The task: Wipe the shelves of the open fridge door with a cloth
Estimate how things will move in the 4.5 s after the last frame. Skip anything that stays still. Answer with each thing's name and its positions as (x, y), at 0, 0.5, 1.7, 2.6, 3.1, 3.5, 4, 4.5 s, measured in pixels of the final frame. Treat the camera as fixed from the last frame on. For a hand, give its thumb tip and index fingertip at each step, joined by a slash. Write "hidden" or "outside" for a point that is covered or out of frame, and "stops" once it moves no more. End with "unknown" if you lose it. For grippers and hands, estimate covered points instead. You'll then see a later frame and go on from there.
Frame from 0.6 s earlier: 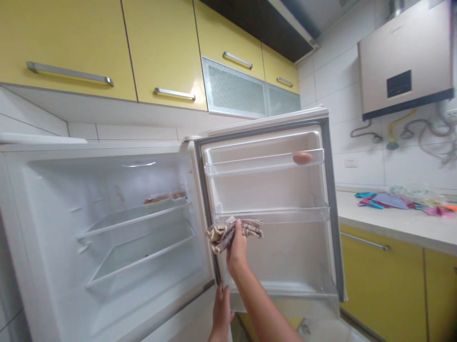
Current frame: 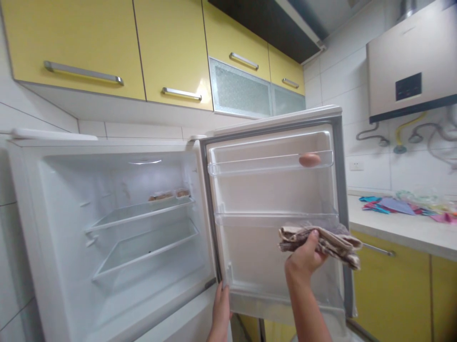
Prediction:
brown and beige patterned cloth: (320, 243) (339, 215) (281, 211) (245, 208) (246, 202) (241, 196) (243, 201) (264, 219)
right hand: (314, 231)/(324, 233) (309, 224)/(317, 208) (273, 208)/(270, 207) (242, 210)/(239, 207) (245, 194)/(240, 190) (240, 203)/(239, 177) (263, 197)/(250, 189) (274, 224)/(262, 219)

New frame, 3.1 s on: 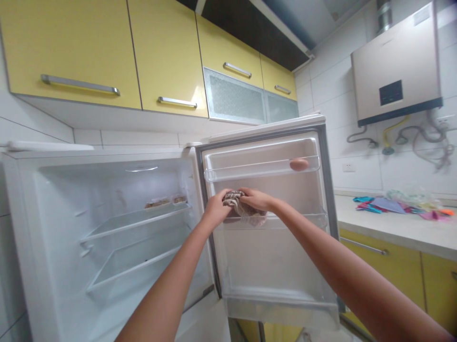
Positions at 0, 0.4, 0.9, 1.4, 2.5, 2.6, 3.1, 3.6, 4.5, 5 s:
brown and beige patterned cloth: (241, 207) (236, 201) (238, 206) (258, 223) (250, 210) (256, 212) (262, 212) (240, 213) (303, 214) (294, 211)
left hand: (231, 205)/(234, 192) (225, 196)/(227, 186) (224, 211)/(230, 194) (250, 236)/(258, 214) (246, 214)/(249, 211) (253, 216)/(256, 212) (258, 216)/(261, 212) (237, 219)/(239, 214) (301, 221)/(303, 217) (289, 221)/(290, 216)
right hand: (240, 199)/(235, 195) (236, 208)/(234, 182) (257, 202)/(245, 194) (268, 227)/(256, 223) (311, 218)/(304, 216) (311, 218)/(304, 216) (313, 222)/(305, 216) (323, 226)/(325, 210) (327, 232)/(329, 215) (326, 233)/(329, 215)

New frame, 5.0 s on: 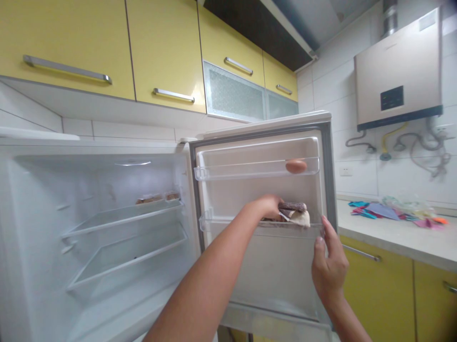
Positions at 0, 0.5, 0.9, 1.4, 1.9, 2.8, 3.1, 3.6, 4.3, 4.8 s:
brown and beige patterned cloth: (288, 215) (236, 214) (232, 214) (264, 214) (293, 216) (292, 219) (300, 220) (267, 216) (230, 202) (196, 199)
left hand: (283, 225)/(284, 219) (235, 221)/(234, 214) (229, 222)/(227, 218) (262, 222)/(259, 217) (288, 226)/(291, 219) (285, 227)/(284, 220) (291, 226)/(292, 222) (258, 220)/(260, 215) (227, 209)/(227, 206) (195, 194)/(193, 198)

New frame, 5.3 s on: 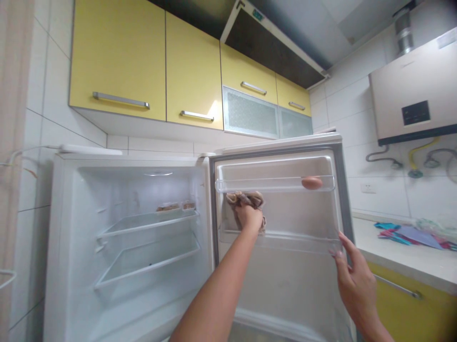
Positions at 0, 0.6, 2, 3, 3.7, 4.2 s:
brown and beige patterned cloth: (247, 207) (268, 205) (306, 214) (238, 214) (305, 216) (255, 215)
left hand: (258, 209)/(247, 198) (266, 215)/(264, 201) (310, 224)/(309, 226) (235, 221)/(235, 221) (311, 224)/(315, 222) (253, 221)/(254, 222)

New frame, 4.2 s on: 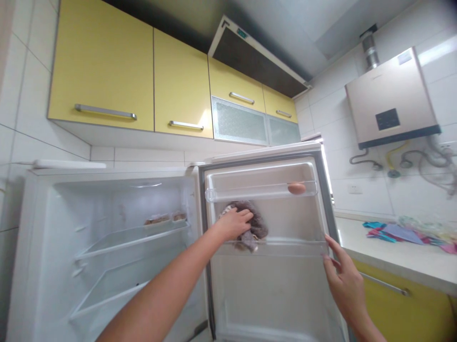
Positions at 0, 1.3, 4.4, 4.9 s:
brown and beige patterned cloth: (246, 224) hidden (305, 208) (256, 216)
right hand: (326, 255)/(326, 238) (308, 193)/(309, 178) unknown

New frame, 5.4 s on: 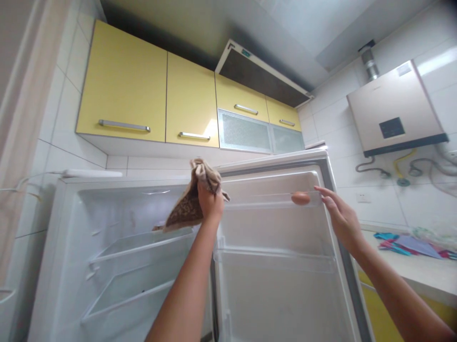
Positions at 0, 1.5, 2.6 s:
brown and beige patterned cloth: (195, 198) (294, 183) (231, 190)
left hand: (217, 186)/(212, 175) (304, 187)/(302, 186) (244, 193)/(239, 192)

